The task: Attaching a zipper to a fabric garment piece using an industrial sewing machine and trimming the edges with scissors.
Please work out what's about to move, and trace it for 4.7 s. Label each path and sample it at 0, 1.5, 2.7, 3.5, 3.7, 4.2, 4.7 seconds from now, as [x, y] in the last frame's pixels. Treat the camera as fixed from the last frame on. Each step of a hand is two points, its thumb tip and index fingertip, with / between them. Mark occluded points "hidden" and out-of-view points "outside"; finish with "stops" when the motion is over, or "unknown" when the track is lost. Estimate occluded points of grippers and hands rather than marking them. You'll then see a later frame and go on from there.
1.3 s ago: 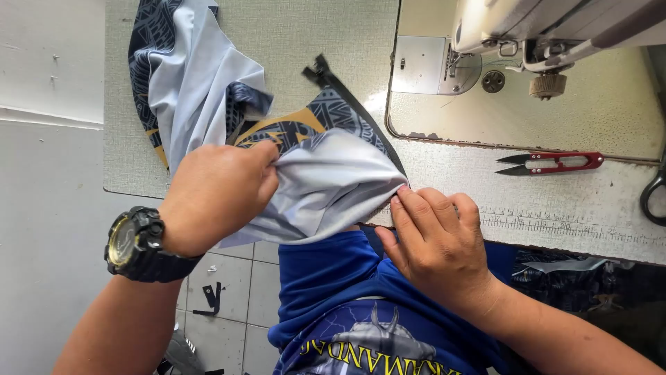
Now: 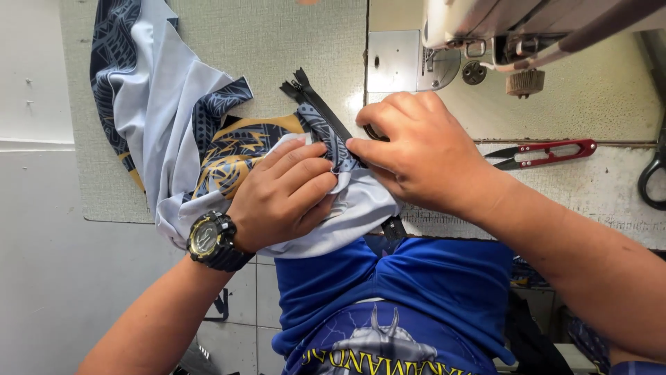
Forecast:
light blue and navy patterned garment: [208, 156] [221, 143] [242, 141] [243, 135] [244, 135] [246, 132] [207, 144]
black zipper: [341, 132] [370, 151] [372, 155] [371, 158] [373, 161] [371, 154] [351, 125]
left hand: [334, 192]/[333, 181] [308, 96]/[324, 71] [362, 191]/[349, 201] [380, 193]/[369, 175] [366, 179]/[373, 164] [375, 184]/[367, 186] [312, 99]/[288, 74]
right hand: [366, 159]/[354, 147] [396, 208]/[394, 196] [387, 216]/[391, 206] [388, 218]/[392, 210] [387, 219]/[392, 209] [386, 218]/[388, 206] [386, 216]/[393, 216]

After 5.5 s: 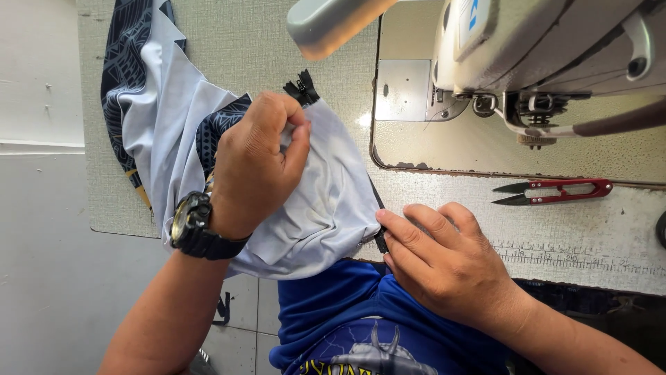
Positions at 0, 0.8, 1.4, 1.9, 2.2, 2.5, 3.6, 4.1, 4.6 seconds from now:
light blue and navy patterned garment: [208, 151] [206, 151] [215, 169] [224, 166] [227, 162] [240, 173] [246, 156] stops
black zipper: [368, 175] [343, 145] [350, 151] [352, 148] [356, 147] [395, 189] [425, 200] [426, 204] [430, 197]
left hand: [297, 123]/[295, 125] [314, 125]/[315, 115] [359, 182]/[323, 115] [368, 179]/[322, 113] [369, 181]/[326, 114] [403, 225]/[376, 150] [425, 244]/[415, 163] [425, 246]/[420, 166] [427, 234]/[423, 154]
right hand: [388, 248]/[391, 245] [384, 249]/[390, 245] [384, 249]/[388, 241] [386, 249]/[388, 235] [387, 248]/[390, 238] [427, 229]/[430, 213] [430, 167]/[425, 150] [439, 161]/[435, 146] [439, 164]/[431, 135]

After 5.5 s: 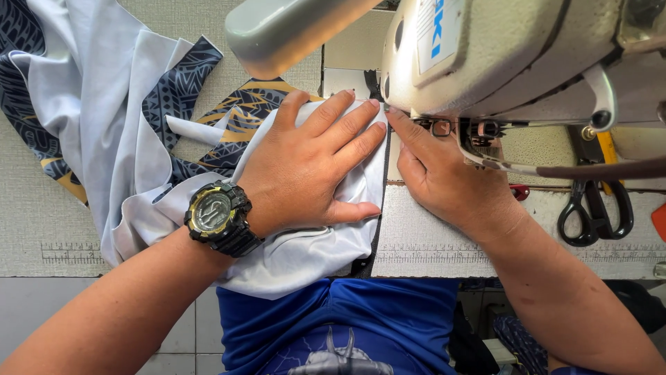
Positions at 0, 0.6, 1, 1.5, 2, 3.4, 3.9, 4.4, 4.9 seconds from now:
light blue and navy patterned garment: [187, 146] [183, 149] [181, 147] [206, 154] [218, 154] [209, 156] [196, 147] [225, 151] [236, 147]
black zipper: [386, 172] [386, 170] [385, 171] [388, 169] [394, 172] [390, 169] [389, 155] [394, 153] [396, 153]
left hand: [379, 214]/[380, 127] [377, 213]/[378, 125] [377, 210]/[379, 122] [377, 211]/[378, 163] [383, 194]/[385, 177] [377, 200]/[375, 168] [374, 178]/[372, 137] [373, 236]/[374, 208] [379, 230]/[383, 204]
right hand: [420, 133]/[390, 106] [424, 131]/[392, 111] [422, 133]/[394, 111] [416, 184]/[411, 171] [393, 220]/[391, 201] [404, 191]/[388, 167] [398, 166]/[386, 134] [404, 229]/[399, 217] [398, 221]/[389, 200]

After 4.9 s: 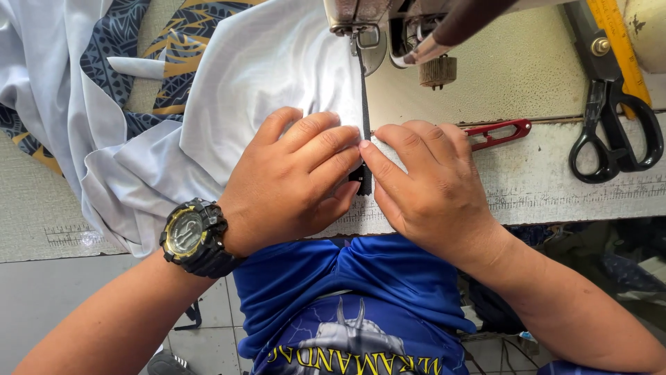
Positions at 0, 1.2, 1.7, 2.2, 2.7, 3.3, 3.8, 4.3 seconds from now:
light blue and navy patterned garment: [187, 104] [174, 108] [156, 86] [166, 94] [171, 90] [170, 88] [172, 87] [171, 81]
black zipper: [365, 94] [360, 90] [357, 62] [359, 82] stops
left hand: [356, 180]/[357, 152] [353, 139]/[354, 119] [345, 107]/[339, 80] [341, 121]/[340, 119] [344, 116]/[335, 124] [360, 122]/[346, 108] [352, 123]/[342, 105] [353, 101]/[346, 89]
right hand: [378, 170]/[365, 147] [373, 169]/[361, 146] [371, 129]/[358, 98] [383, 150]/[370, 131] [376, 152]/[365, 132] [371, 151]/[360, 129] [371, 151]/[361, 131] [371, 154]/[363, 136]

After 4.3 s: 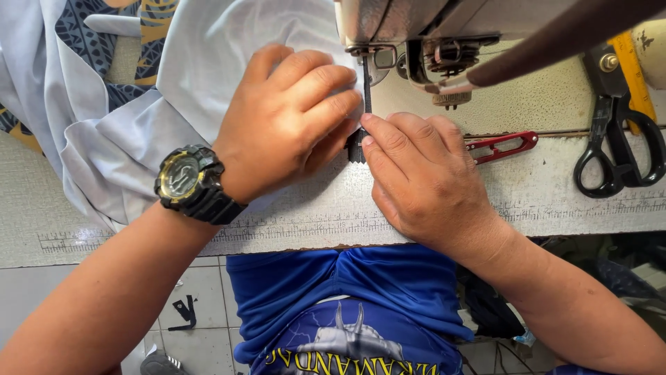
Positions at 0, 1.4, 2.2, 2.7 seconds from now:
light blue and navy patterned garment: [172, 89] [115, 96] [169, 92] [164, 90]
left hand: [359, 112]/[352, 99] [307, 64]/[307, 62] [353, 96]/[350, 97] [354, 100]/[348, 97]
right hand: [375, 165]/[368, 146] [380, 135]/[367, 115] stops

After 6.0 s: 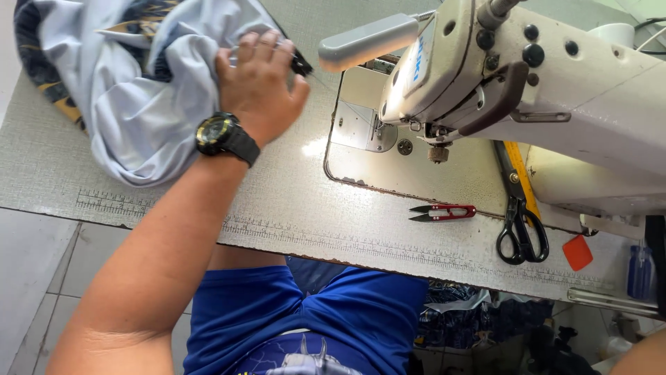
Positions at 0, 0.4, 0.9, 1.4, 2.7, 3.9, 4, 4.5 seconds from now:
light blue and navy patterned garment: [156, 78] [128, 143] [107, 157] [102, 159] [139, 190] [126, 195] [126, 195] [171, 181]
black zipper: [281, 33] [236, 92] [212, 121] [204, 129] [289, 162] [288, 166] [289, 167] [300, 144]
red thread snips: [443, 213] [438, 211] [359, 186] [328, 190] [457, 203] stops
large black scissors: [516, 203] [516, 203] [516, 203] [516, 203] [520, 198] [309, 247] [312, 248] [397, 275]
left hand: [302, 77]/[290, 43] [268, 172]/[264, 131] [261, 181]/[253, 154] [255, 178]/[247, 155] [286, 175]/[272, 174] [282, 175]/[268, 179] [283, 176]/[268, 181] [301, 214]/[294, 172]
right hand: [592, 237]/[582, 206] [450, 221]/[446, 193] [376, 201]/[357, 184] [330, 196]/[323, 176] [520, 250]/[535, 217] [305, 308]/[320, 256] [307, 307]/[322, 258] [382, 343]/[408, 289]

